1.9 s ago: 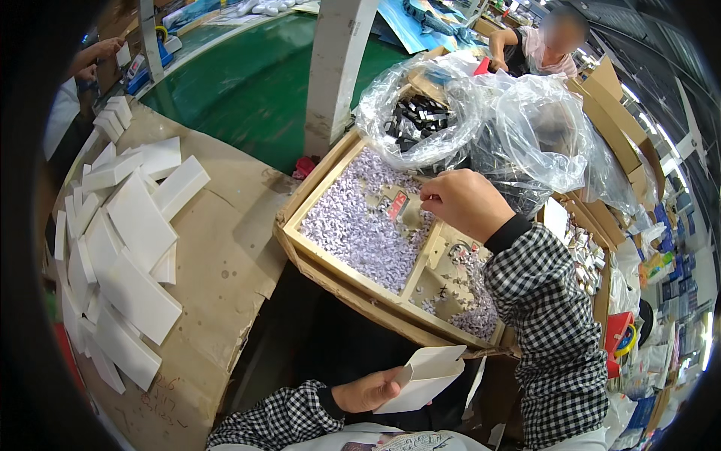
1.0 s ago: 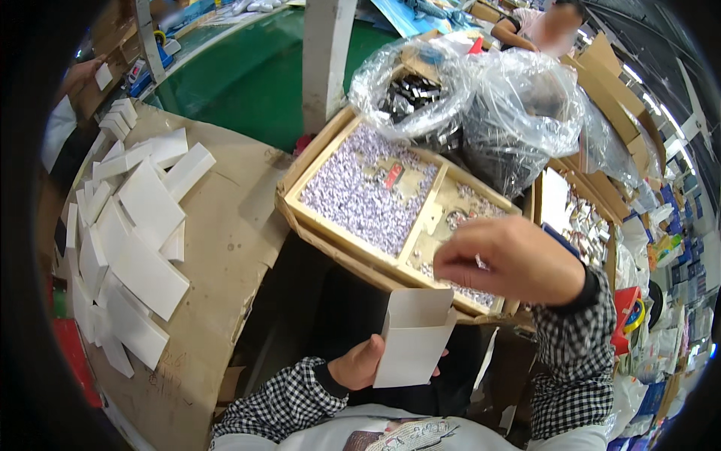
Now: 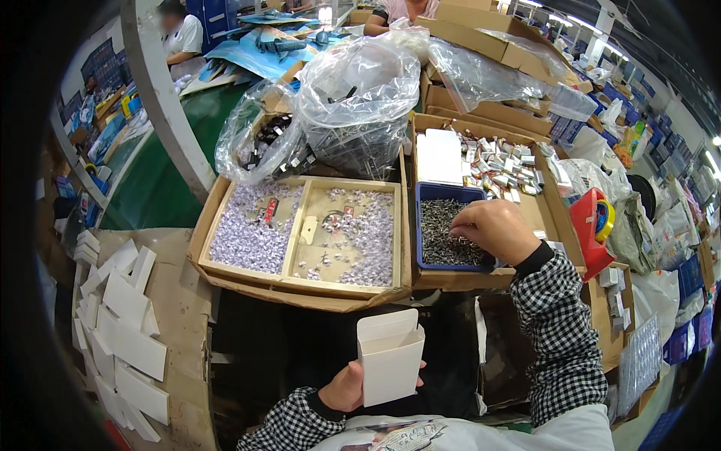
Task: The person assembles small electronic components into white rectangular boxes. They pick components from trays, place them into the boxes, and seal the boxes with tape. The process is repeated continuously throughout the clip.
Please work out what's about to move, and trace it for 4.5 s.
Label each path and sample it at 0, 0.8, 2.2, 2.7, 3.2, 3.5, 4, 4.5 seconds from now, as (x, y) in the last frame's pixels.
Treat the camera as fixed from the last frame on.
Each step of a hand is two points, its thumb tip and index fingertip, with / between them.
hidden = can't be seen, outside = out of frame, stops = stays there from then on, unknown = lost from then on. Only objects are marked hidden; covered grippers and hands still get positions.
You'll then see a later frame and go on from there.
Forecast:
white cardboard box: (391, 364) (401, 362) (421, 391) (418, 385) (413, 398) (420, 384) (426, 398) (417, 402)
pinch of small metal parts: (454, 231) (465, 220) hidden hidden hidden hidden hidden hidden
left hand: (349, 359)/(408, 343) (364, 360)/(416, 341) (416, 376)/(420, 367) (411, 361)/(418, 345) (410, 377)/(417, 369) (420, 374)/(423, 364) (426, 380)/(436, 372) (415, 381)/(429, 376)
right hand: (457, 233)/(458, 228) (469, 222)/(467, 219) (447, 377)/(447, 369) (442, 362)/(438, 348) (436, 378)/(432, 368) (438, 377)/(430, 364) (443, 379)/(439, 375) (436, 381)/(431, 375)

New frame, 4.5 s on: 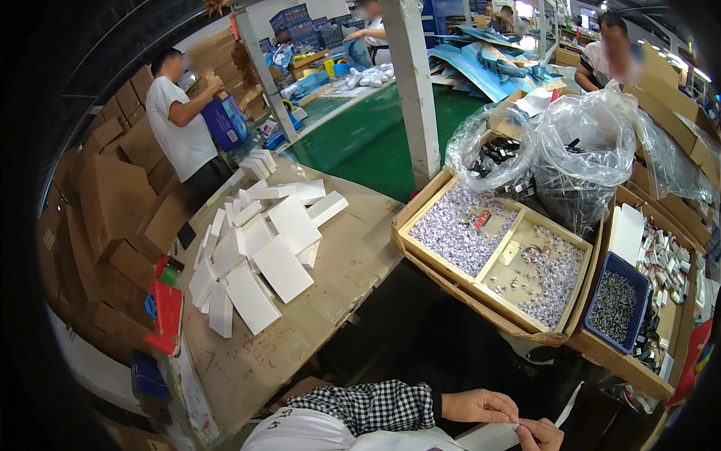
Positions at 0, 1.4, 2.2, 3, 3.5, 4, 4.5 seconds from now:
white cardboard box: (491, 439) (490, 433) (485, 434) (480, 426) (483, 426) (481, 427) (487, 416)
left hand: (504, 420)/(515, 423) (485, 428)/(502, 415) (496, 424)/(508, 416) (483, 413)/(495, 406) (486, 414)/(496, 407) (483, 415)/(495, 407) (484, 408)/(495, 397)
right hand: (522, 429)/(522, 422) (509, 436)/(520, 421) (512, 430)/(519, 421) unknown

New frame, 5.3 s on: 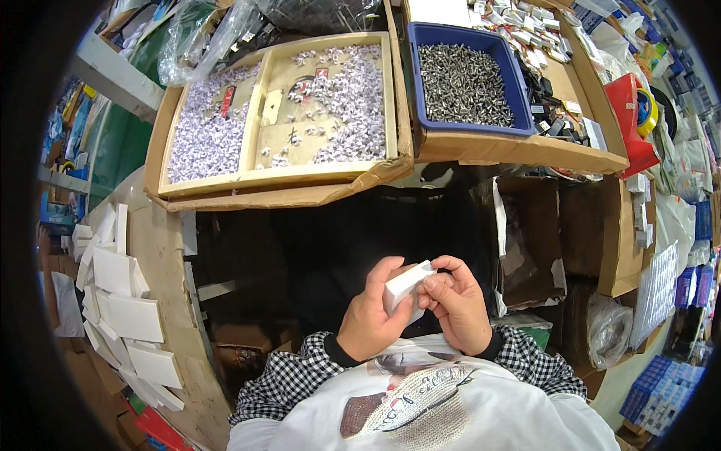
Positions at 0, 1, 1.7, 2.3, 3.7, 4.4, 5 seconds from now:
white cardboard box: (407, 291) (264, 289) (112, 342) hidden (121, 353) (121, 353) hidden
white cardboard box: hidden hidden hidden hidden (468, 2) (419, 293) (436, 259)
left hand: (409, 299)/(407, 265) (254, 277)/(242, 256) (113, 325)/(99, 317) (106, 320)/(95, 315) (328, 227)/(325, 211) (405, 374)/(422, 222) (427, 296)/(406, 219)
right hand: (432, 281)/(431, 264) (399, 281)/(388, 261) (379, 299)/(371, 297) (509, 179)/(500, 162) outside/(494, 6) (425, 240)/(407, 234) (451, 274)/(445, 233)

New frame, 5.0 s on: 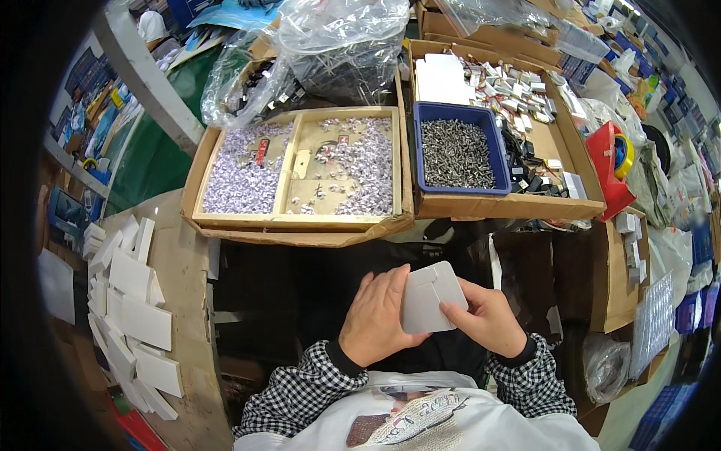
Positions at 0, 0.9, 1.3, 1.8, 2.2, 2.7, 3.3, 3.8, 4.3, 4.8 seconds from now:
white cardboard box: (431, 299) (429, 308) (425, 321) (429, 324) (432, 328) (432, 323) (431, 306) (419, 330) (412, 331) (409, 329)
left hand: (423, 332)/(407, 265) (415, 317)/(407, 289) (411, 327)/(405, 289) (414, 309)/(413, 287) (420, 318)/(425, 306) (426, 302)/(416, 268) (436, 327)/(416, 268) (422, 325)/(415, 286) (409, 324)/(408, 296) (399, 314)/(398, 294)
right hand: (444, 311)/(440, 277) (452, 299)/(449, 273) (448, 310)/(446, 292) (456, 307)/(452, 278) (459, 317)/(455, 305) (448, 298)/(440, 279) (441, 288)/(440, 271) (432, 314)/(429, 287) (433, 318)/(433, 300) (479, 285)/(479, 271)

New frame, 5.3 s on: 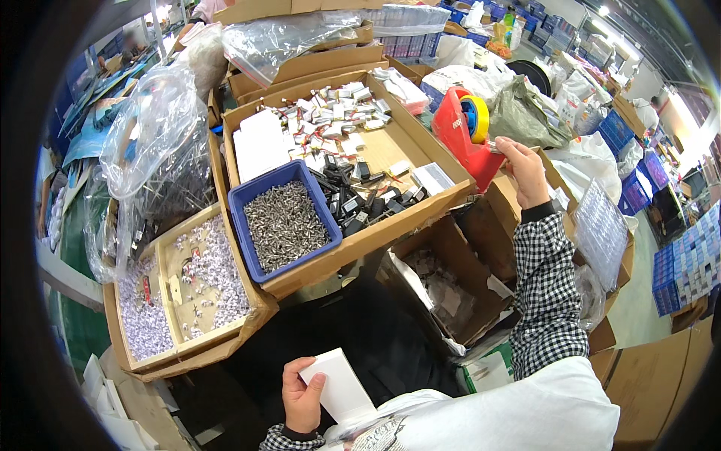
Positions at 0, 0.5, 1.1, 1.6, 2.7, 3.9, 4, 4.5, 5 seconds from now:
white cardboard box: (338, 387) (337, 389) (337, 385) (331, 395) (334, 394) (367, 375) (367, 373) (354, 369) (338, 371)
strip of clear tape: (492, 145) (499, 150) (441, 231) (328, 362) (324, 372) hidden hidden hidden hidden
small silver battery with wires: (399, 168) (399, 168) (399, 168) (399, 168) (399, 168) (397, 170) (396, 170) (419, 163) (440, 161)
left hand: (323, 375)/(312, 361) (322, 378)/(309, 363) (325, 380)/(308, 361) (329, 391)/(312, 373) (328, 395)/(318, 368) (380, 408)/(354, 352) (382, 408)/(355, 351) (374, 401)/(345, 348) (357, 408)/(334, 353)
right hand: (500, 142)/(493, 144) (511, 147)/(505, 151) (448, 238)/(439, 241) (336, 363)/(327, 359) (326, 371)/(327, 352) (408, 174)/(403, 165) (403, 176)/(392, 167) (426, 165)/(424, 162) (441, 164)/(441, 155)

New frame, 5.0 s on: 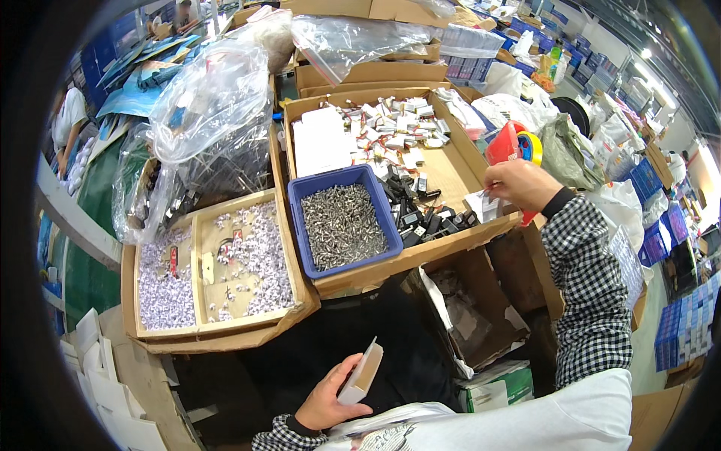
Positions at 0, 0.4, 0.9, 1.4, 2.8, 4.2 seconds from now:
white cardboard box: (360, 374) (359, 369) (355, 376) (340, 378) (360, 346) (331, 372)
small silver battery with wires: (491, 189) (454, 237) (346, 347) hidden hidden hidden
small clear plastic packet: (483, 205) (421, 267) (339, 363) hidden hidden hidden
left hand: (374, 412)/(360, 356) (327, 375)/(374, 360) (316, 383)/(376, 366) (297, 385)/(362, 357) (328, 360)/(376, 339) (308, 392)/(347, 356)
right hand: (493, 192)/(494, 185) (457, 244)/(454, 230) (353, 352)/(345, 344) (422, 243)/(417, 233) (450, 170)/(455, 170) (308, 361)/(302, 340)

